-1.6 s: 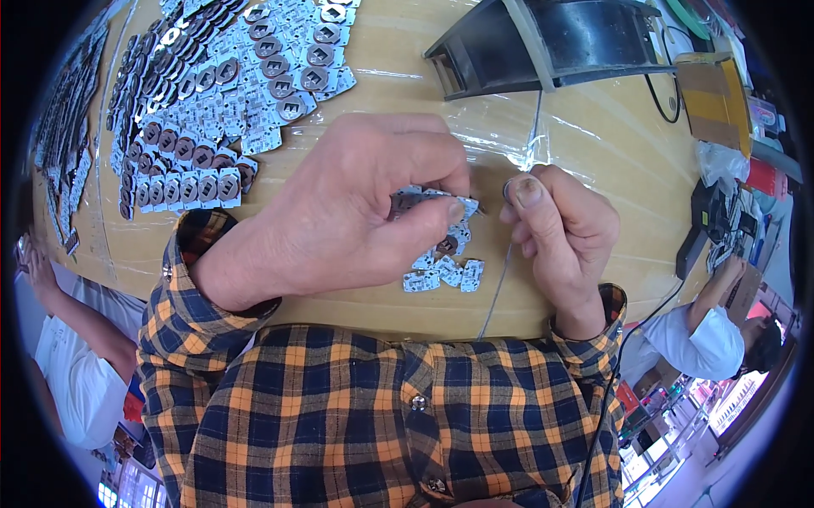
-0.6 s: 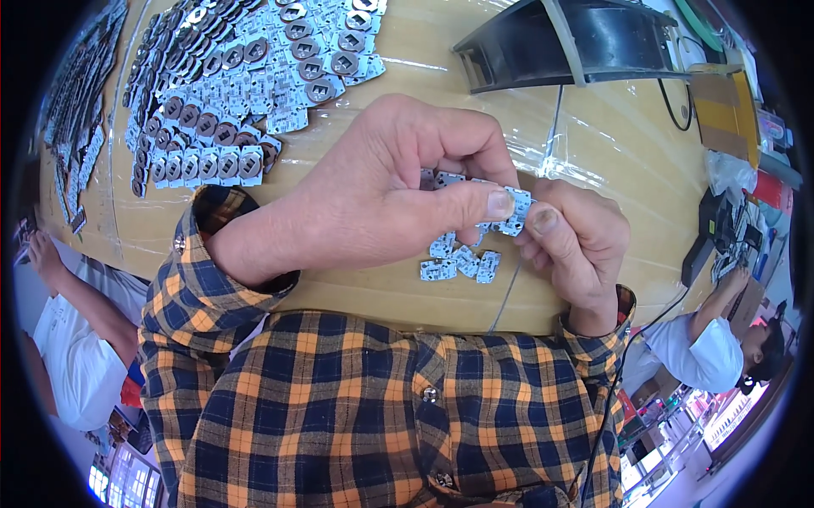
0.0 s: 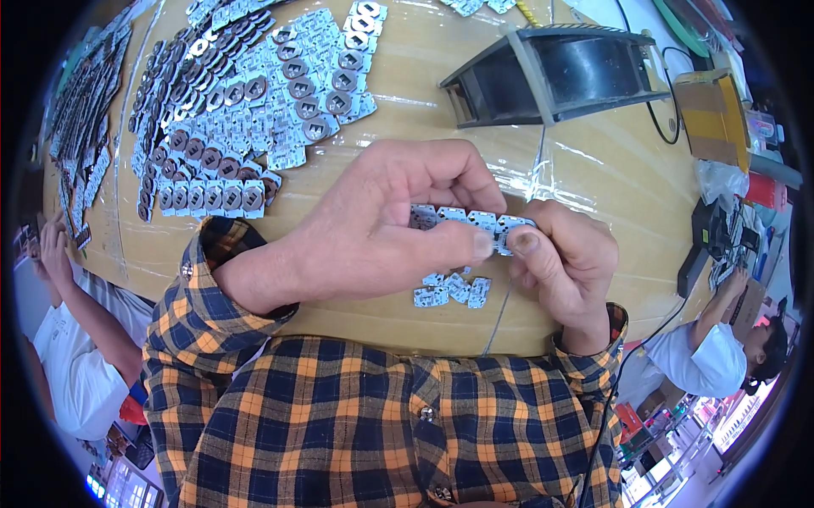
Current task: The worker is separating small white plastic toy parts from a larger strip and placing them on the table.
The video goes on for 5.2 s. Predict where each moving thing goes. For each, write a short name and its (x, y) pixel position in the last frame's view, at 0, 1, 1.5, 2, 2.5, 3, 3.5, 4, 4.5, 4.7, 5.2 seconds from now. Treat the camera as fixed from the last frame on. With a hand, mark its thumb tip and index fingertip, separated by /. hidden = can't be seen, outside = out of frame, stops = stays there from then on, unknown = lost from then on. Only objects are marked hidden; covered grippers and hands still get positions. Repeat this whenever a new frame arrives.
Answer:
short white circuit board strip: (473, 225) (480, 192) (503, 203) (472, 204) (443, 206) (415, 207) (467, 210) (473, 224) (488, 223) (491, 224) (496, 208)
silver coin cell battery: hidden hidden hidden hidden hidden (505, 215) (515, 222) (507, 240) hidden hidden hidden
small white circuit board: hidden (527, 203) (523, 210) (527, 206) (511, 227) (451, 222) hidden hidden hidden hidden hidden
left hand: (499, 236)/(496, 226) (479, 200)/(493, 174) (484, 205)/(505, 182) (481, 214)/(508, 193) (486, 213)/(512, 199) (405, 204)/(412, 191) (481, 221)/(493, 209) (477, 228)/(494, 215) (480, 229)/(496, 210) (485, 227)/(491, 217) (487, 218)/(506, 188)
right hand: (510, 236)/(515, 247) (545, 189)/(534, 228) (538, 200)/(527, 234) (544, 193)/(534, 228) (535, 205)/(515, 231) (508, 217)/(500, 221) (526, 224)/(510, 251) (499, 249)/(506, 256) (524, 226)/(517, 243) (521, 241)/(520, 244) (546, 199)/(533, 233)

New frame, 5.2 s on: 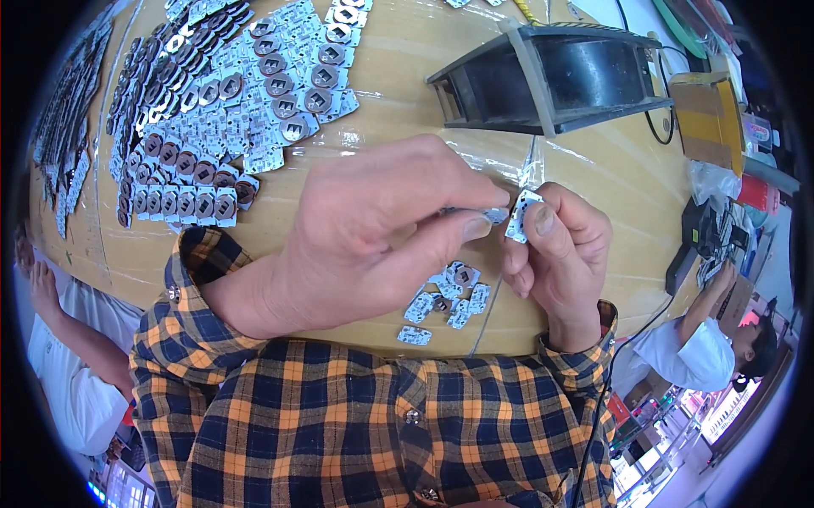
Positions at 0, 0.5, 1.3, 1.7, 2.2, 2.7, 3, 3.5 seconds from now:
short white circuit board strip: (483, 215) (490, 221) (470, 211) (482, 232) (489, 233) (488, 214) (489, 218) (493, 207)
left hand: (474, 225)/(495, 194) (457, 220)/(496, 195) (460, 221)/(485, 199) (470, 233)/(488, 214) (476, 226)/(477, 218) (474, 220)/(492, 195) (467, 213)/(490, 196) (470, 213)/(490, 187)
right hand: (537, 203)/(521, 237) (520, 216)/(513, 250) (486, 248)/(494, 260) (498, 238)/(499, 246) (510, 235)/(497, 249) (541, 201)/(524, 237) (525, 211)/(512, 243) (526, 209)/(517, 245)

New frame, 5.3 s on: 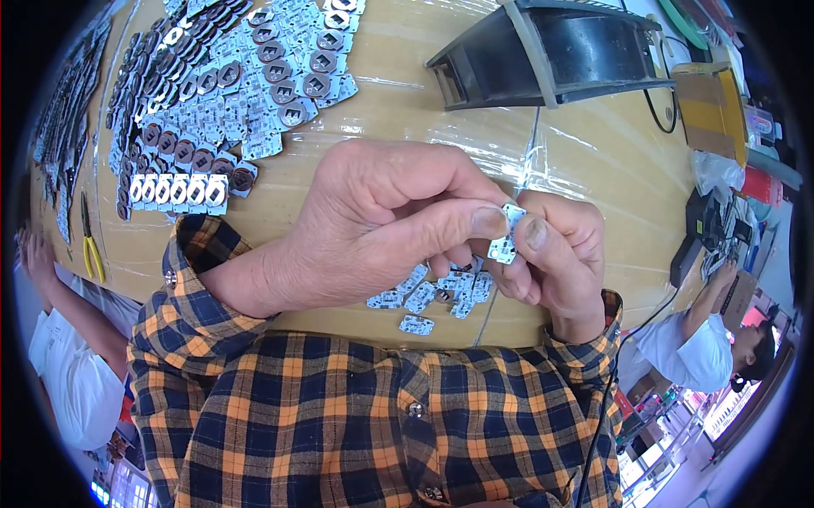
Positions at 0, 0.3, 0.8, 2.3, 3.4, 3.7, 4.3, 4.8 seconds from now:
short white circuit board strip: (506, 234) (508, 211) hidden hidden hidden hidden hidden hidden
long white circuit board strip: (329, 42) (329, 42) (329, 42) (468, 178) (437, 205) (470, 208) (450, 208) (492, 194)
small white circuit board: hidden hidden hidden hidden hidden hidden (536, 204) (514, 202)
left hand: (490, 225)/(503, 217) (484, 231)/(492, 199) (450, 279)/(447, 262) (472, 165)/(481, 151) (382, 220)/(371, 148) (458, 219)/(465, 199) (471, 230)/(478, 210) (453, 194)/(490, 170)
right hand: (526, 215)/(510, 268) (530, 194)/(515, 246) (541, 184)/(530, 229) (553, 191)/(531, 227) (540, 229)/(521, 245) (528, 218)/(519, 236) (554, 190)/(539, 235) (530, 189)/(520, 225)

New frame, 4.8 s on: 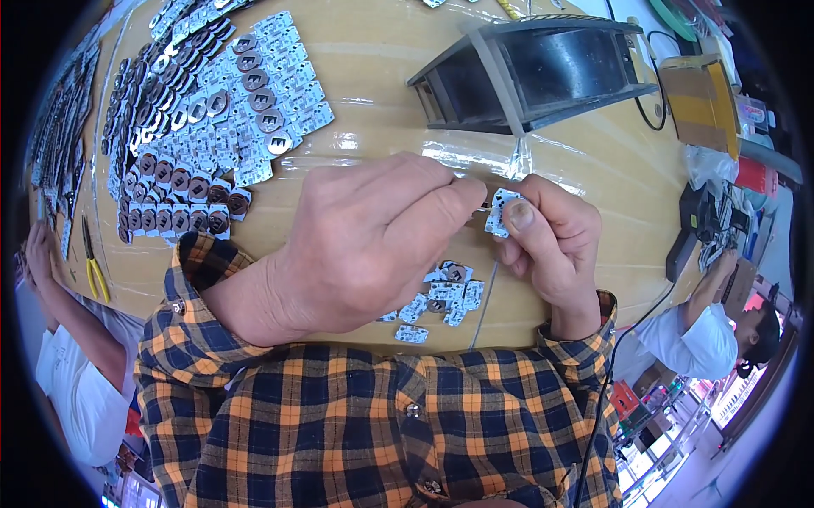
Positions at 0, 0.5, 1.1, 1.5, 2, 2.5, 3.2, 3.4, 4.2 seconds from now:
long white circuit board strip: (480, 207) (466, 189) (474, 214) (442, 217) (439, 223) (449, 231) (477, 207) (468, 209) (438, 216)
silver coin cell battery: hidden hidden hidden (488, 214) (492, 218) hidden hidden hidden (505, 216)
small white circuit board: (501, 213) (502, 208) (495, 206) (464, 239) hidden hidden hidden hidden hidden
small white circuit board: hidden hidden hidden hidden hidden (516, 227) (502, 209) (500, 212) hidden
left hand: (441, 210)/(475, 186) (432, 190)/(462, 170) (434, 207)/(462, 197) (417, 213)/(438, 201) (442, 224)/(450, 216) (478, 243)/(468, 230) (447, 207)/(477, 189) (444, 207)/(471, 184) (450, 220)/(472, 205)
right hand: (516, 200)/(509, 234) (517, 191)/(511, 231) (514, 191)/(504, 226) (492, 216)/(486, 236) (490, 226)/(489, 243) (531, 214)/(514, 257) (517, 194)/(511, 235) (511, 199)/(506, 234) (502, 225)/(499, 236)

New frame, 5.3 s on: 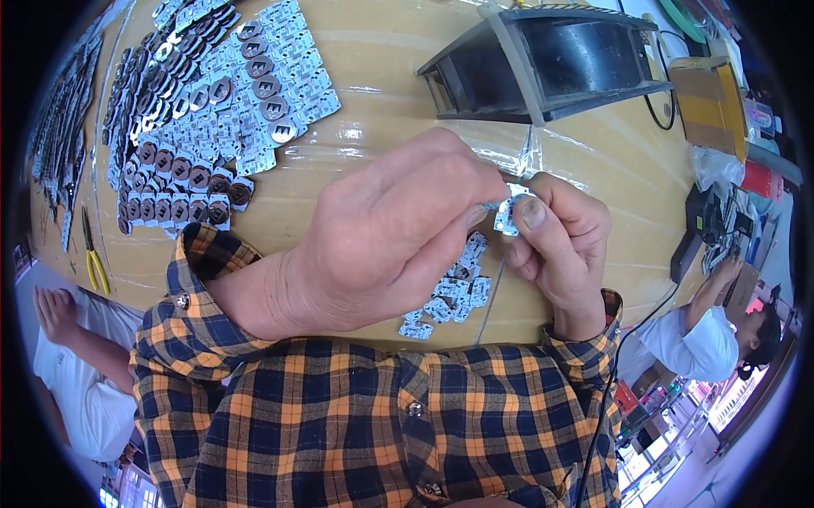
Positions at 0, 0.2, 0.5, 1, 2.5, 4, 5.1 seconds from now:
long white circuit board strip: (490, 206) (487, 200) (473, 208) (451, 220) (478, 207) (482, 211) (433, 203)
left hand: (469, 211)/(505, 186) (465, 203)/(502, 182) (471, 211)/(498, 198) (458, 229)/(479, 222) (486, 225)/(498, 208) (472, 221)/(494, 201) (407, 203)/(421, 177)
right hand: (527, 200)/(520, 233) (526, 198)/(512, 225) (528, 201)/(514, 228) (506, 226)/(507, 238) (544, 199)/(526, 242) (522, 222)/(511, 235) (463, 227)/(484, 229)

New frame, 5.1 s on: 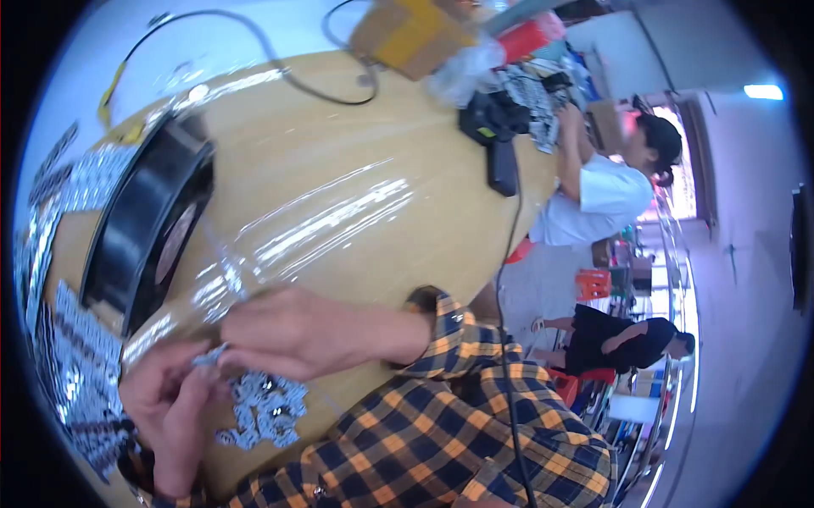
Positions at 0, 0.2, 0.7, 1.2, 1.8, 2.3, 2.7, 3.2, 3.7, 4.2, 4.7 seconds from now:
long white circuit board strip: (210, 357) (213, 348) (221, 350) (217, 349) (218, 346) (217, 345) (227, 342) (229, 364) (245, 350) (220, 356) (229, 351)
silver coin cell battery: hidden hidden hidden (535, 127) (505, 118) hidden hidden hidden hidden hidden hidden
left hand: (203, 366)/(198, 342) (218, 354)/(213, 328) (214, 352)/(215, 333) (210, 353)/(210, 329) (212, 350)/(209, 325) (211, 350)/(211, 324) (225, 353)/(222, 328) (222, 366)/(214, 351) (237, 363)/(236, 346) (218, 360)/(221, 339) (219, 359)/(215, 336)
right hand: (230, 362)/(249, 347) (237, 350)/(260, 333) (385, 148)/(380, 115) (532, 124)/(518, 134) (507, 117)/(494, 125) (409, 157)/(397, 169) (252, 344)/(283, 323) (256, 363)/(282, 344) (261, 348)/(267, 340) (254, 312)/(268, 332) (256, 327)/(279, 332)

